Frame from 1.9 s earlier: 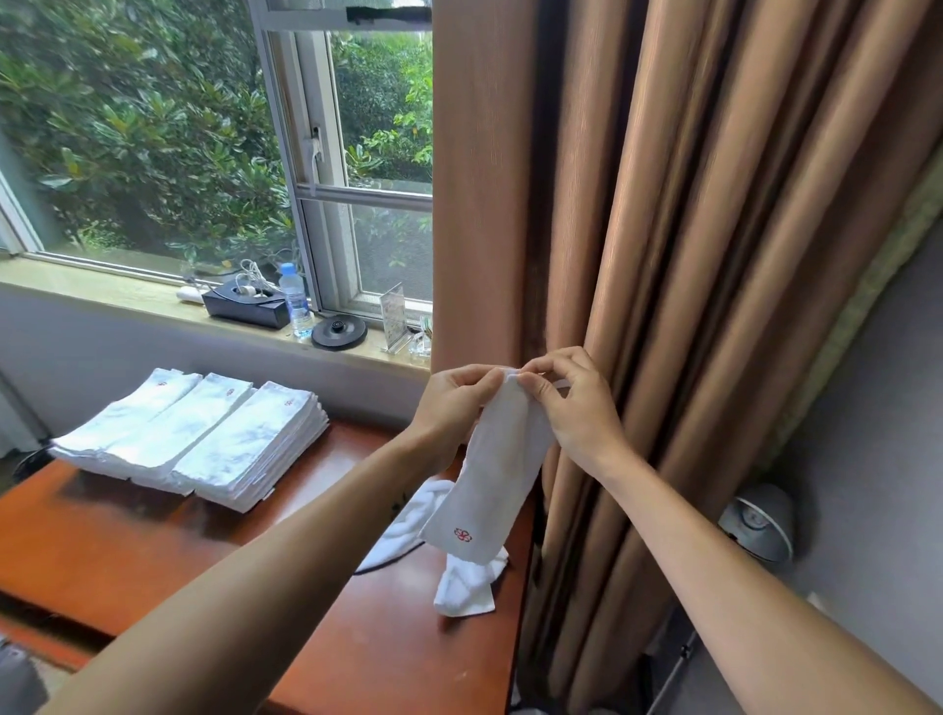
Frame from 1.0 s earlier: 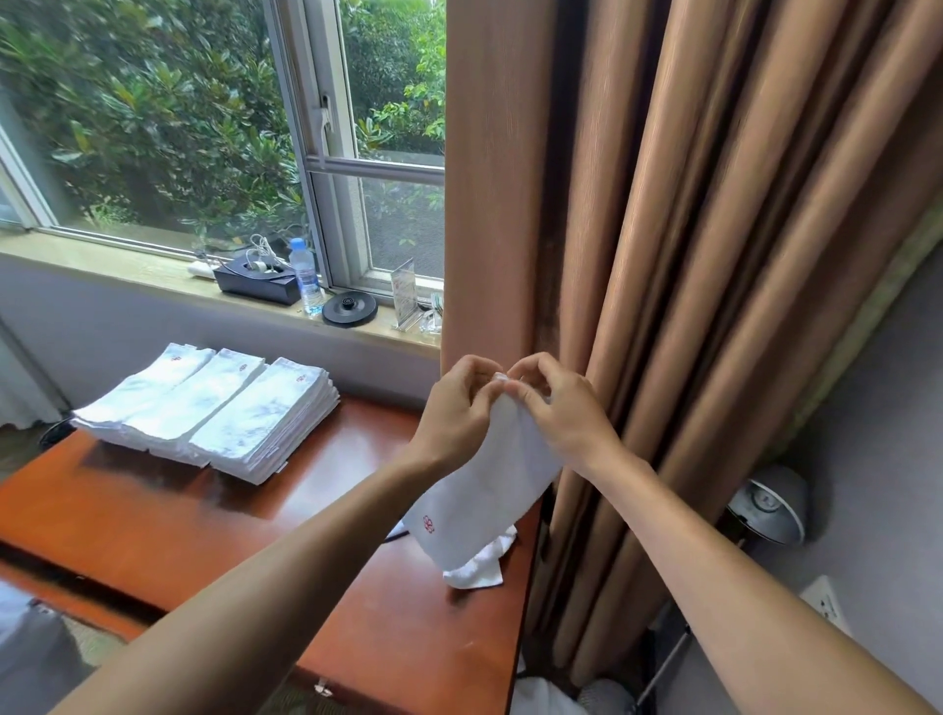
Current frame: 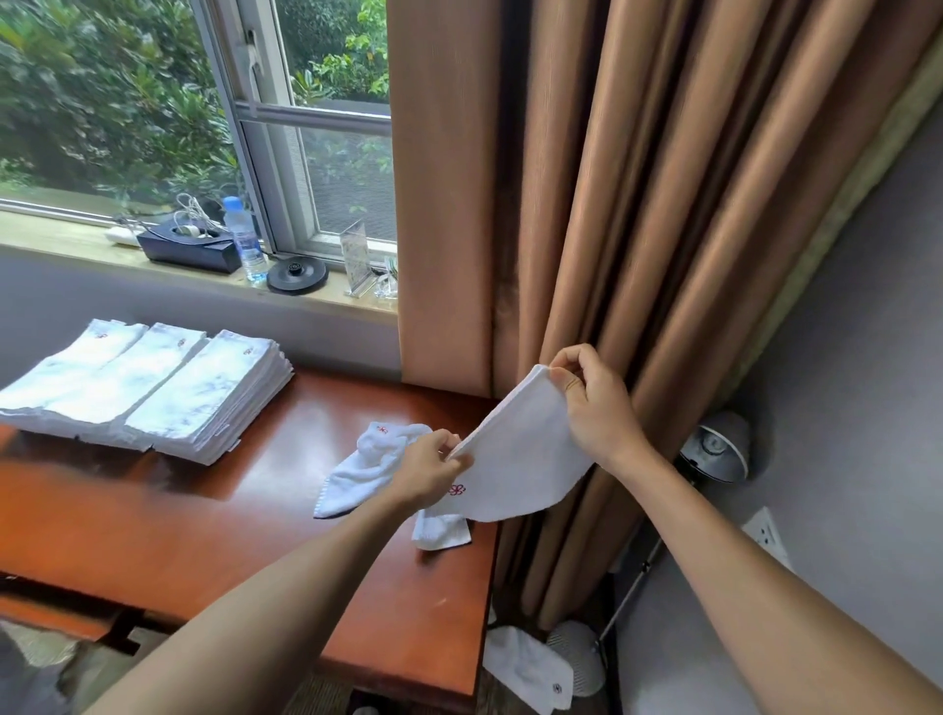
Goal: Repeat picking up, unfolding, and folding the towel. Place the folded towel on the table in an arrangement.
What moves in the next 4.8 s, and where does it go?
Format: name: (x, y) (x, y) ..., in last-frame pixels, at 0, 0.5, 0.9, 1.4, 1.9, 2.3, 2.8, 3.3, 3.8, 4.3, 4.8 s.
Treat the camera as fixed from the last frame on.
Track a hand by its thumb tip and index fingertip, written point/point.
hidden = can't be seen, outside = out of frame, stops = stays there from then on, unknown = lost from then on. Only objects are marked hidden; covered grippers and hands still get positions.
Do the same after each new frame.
white towel with red flower emblem: (519, 454) (498, 434) (482, 439) (434, 449) (275, 471) (58, 490) outside outside outside (45, 350) (61, 357)
left hand: (465, 458)/(459, 460) (422, 450)/(409, 451) (385, 448)/(385, 439) (324, 423)/(323, 427) (232, 415)/(237, 407) (60, 420)/(50, 409) outside outside outside (59, 295)/(66, 293) (41, 352)/(58, 334)
right hand: (554, 365)/(553, 373) (557, 358)/(555, 367) (562, 374)/(561, 377) (526, 403)/(515, 404) (372, 450)/(369, 429) (75, 426)/(57, 439) outside outside (26, 298)/(28, 306) (101, 302)/(102, 309) (87, 351)/(120, 328)

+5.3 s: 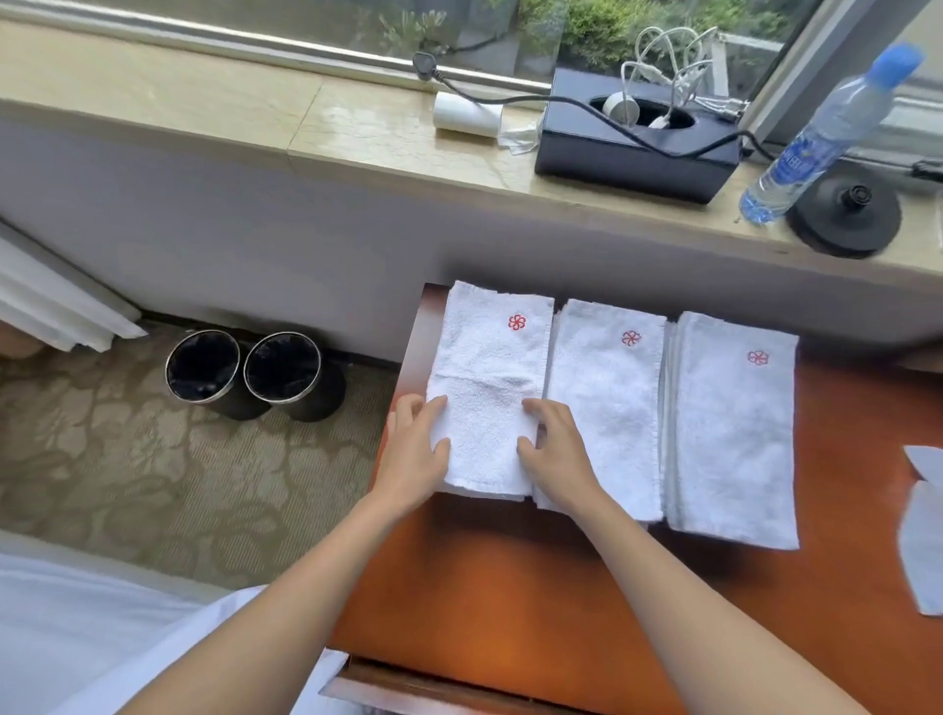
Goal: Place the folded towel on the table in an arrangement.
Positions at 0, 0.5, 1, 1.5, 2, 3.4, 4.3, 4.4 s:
left hand: (438, 442)/(439, 400) (511, 547)/(524, 502) outside/(861, 713) outside outside outside outside outside
right hand: (527, 439)/(523, 403) (603, 551)/(594, 508) outside outside outside outside outside outside

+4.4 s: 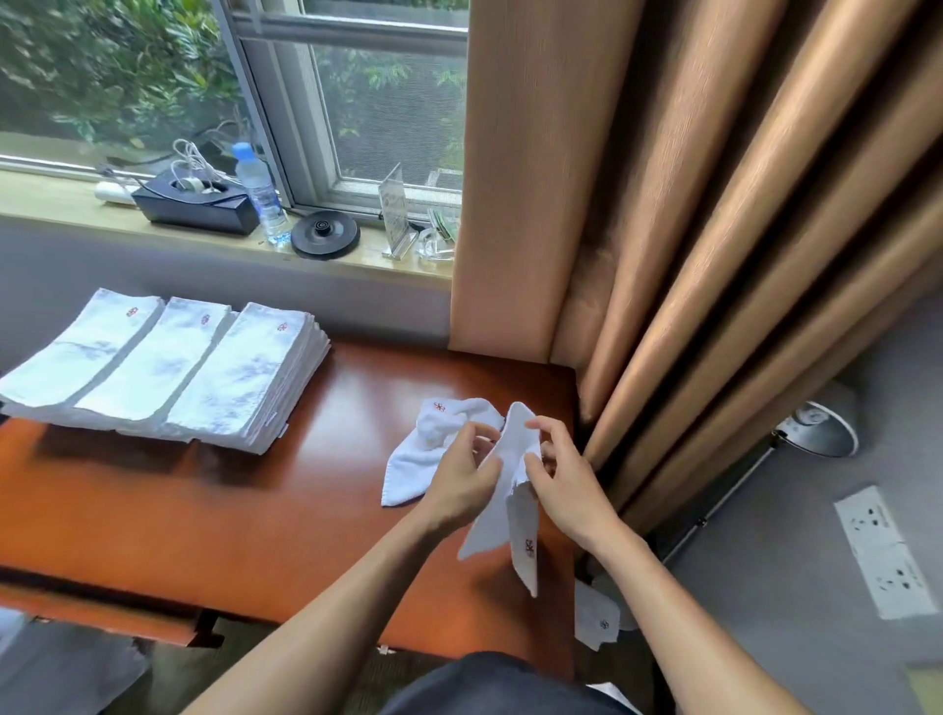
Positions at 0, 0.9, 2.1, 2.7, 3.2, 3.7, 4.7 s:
white towel with red flower emblem: (510, 489) (490, 513) (506, 503) (487, 549) (487, 516) (480, 526) (478, 519)
left hand: (497, 456)/(500, 441) (472, 470)/(462, 455) (483, 502)/(479, 510) (512, 494)/(514, 499) (470, 486)/(473, 494) (480, 472)/(498, 482) (479, 462)/(493, 475)
right hand: (531, 454)/(522, 427) (488, 476)/(490, 484) (519, 460)/(526, 465) (513, 516)/(501, 471) (524, 497)/(524, 493) (497, 486)/(485, 478) (506, 459)/(508, 473)

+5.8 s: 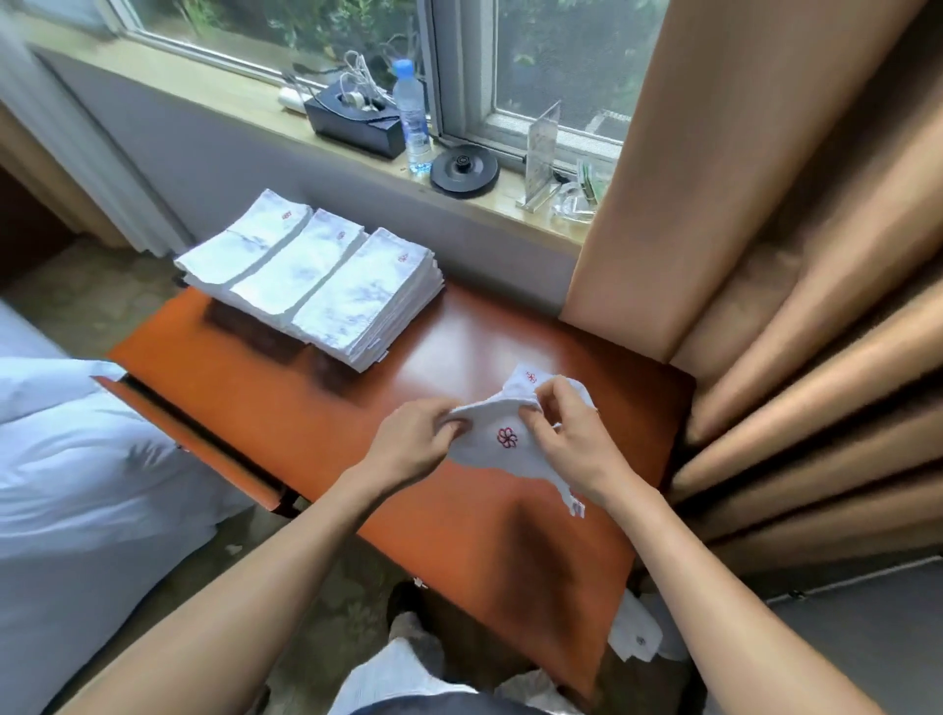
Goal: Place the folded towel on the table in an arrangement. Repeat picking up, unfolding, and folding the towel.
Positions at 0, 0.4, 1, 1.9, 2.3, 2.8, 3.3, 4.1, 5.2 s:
white towel with red flower emblem: (508, 445) (379, 390) (252, 292) (322, 271) (343, 279) (350, 282) stops
white towel with red flower emblem: (533, 386) (533, 386) (533, 386) (533, 386) (533, 386) (533, 386) (533, 386) (533, 386) (492, 414)
left hand: (458, 420)/(457, 429) (354, 339)/(354, 335) (238, 230)/(239, 230) (331, 207)/(332, 206) (356, 217)/(358, 219) (354, 261)/(367, 250) (302, 343)/(324, 325) (395, 483)/(415, 468) (440, 483)/(437, 483)
right hand: (523, 407)/(533, 412) (425, 336)/(422, 336) (307, 254)/(304, 251) (372, 229)/(374, 227) (394, 235)/(396, 232) (377, 281)/(388, 263) (327, 361)/(346, 343) (438, 513)/(456, 481) (483, 505)/(484, 485)

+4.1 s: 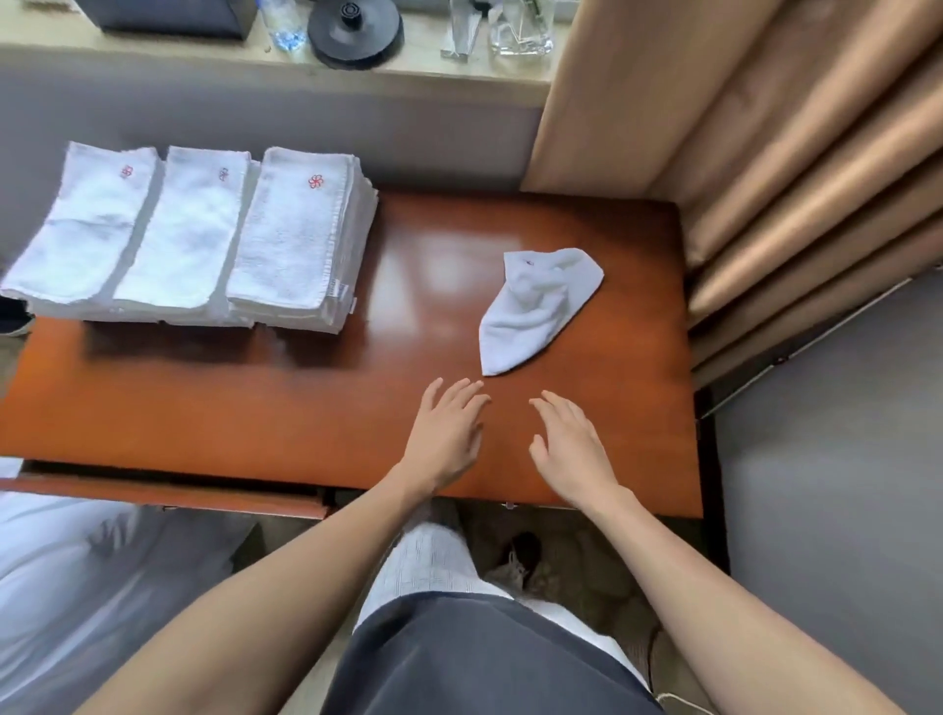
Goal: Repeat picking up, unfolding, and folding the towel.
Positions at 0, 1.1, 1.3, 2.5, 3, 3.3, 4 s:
white towel with red flower emblem: (533, 305) (516, 322) (527, 347) (720, 367) (711, 388) (710, 386) (718, 407)
left hand: (477, 424)/(487, 401) (504, 406)/(502, 407) (562, 433)/(559, 432) (723, 343)/(721, 351) (774, 361)/(794, 361) (812, 357)/(777, 348) (767, 332)/(764, 334)
right hand: (539, 432)/(537, 395) (568, 406)/(552, 388) (619, 415)/(597, 396) (850, 313)/(841, 312) (800, 345)/(801, 349) (800, 344)/(791, 348) (807, 347)/(814, 347)

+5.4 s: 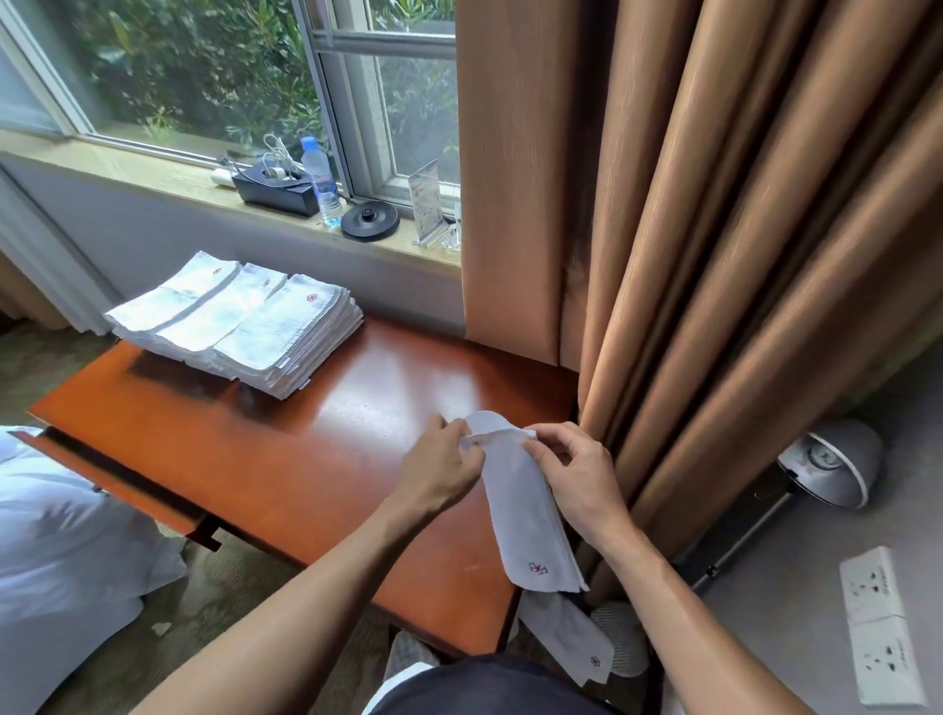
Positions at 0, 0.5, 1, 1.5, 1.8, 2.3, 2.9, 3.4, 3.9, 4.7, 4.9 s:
white towel with red flower emblem: (522, 504) (504, 422) (530, 475) (520, 465) (554, 515) (520, 483) (523, 510) (467, 476) (353, 455) (131, 387) (94, 387)
left hand: (474, 441)/(468, 443) (456, 382)/(445, 360) (506, 392)/(516, 395) (469, 409)/(475, 383) (508, 463)/(515, 454) (449, 476)/(481, 455) (523, 457)/(548, 456) (435, 442)/(454, 449) (313, 422)/(326, 422) (105, 373)/(82, 371) (60, 381)/(54, 374)
right hand: (526, 441)/(520, 434) (540, 392)/(536, 382) (530, 418)/(535, 409) (537, 453)/(527, 443) (516, 457)/(513, 453) (550, 480)/(540, 472) (532, 458)/(524, 446) (501, 423)/(513, 423) (387, 408)/(399, 414) (165, 344)/(165, 349) (136, 342)/(137, 345)

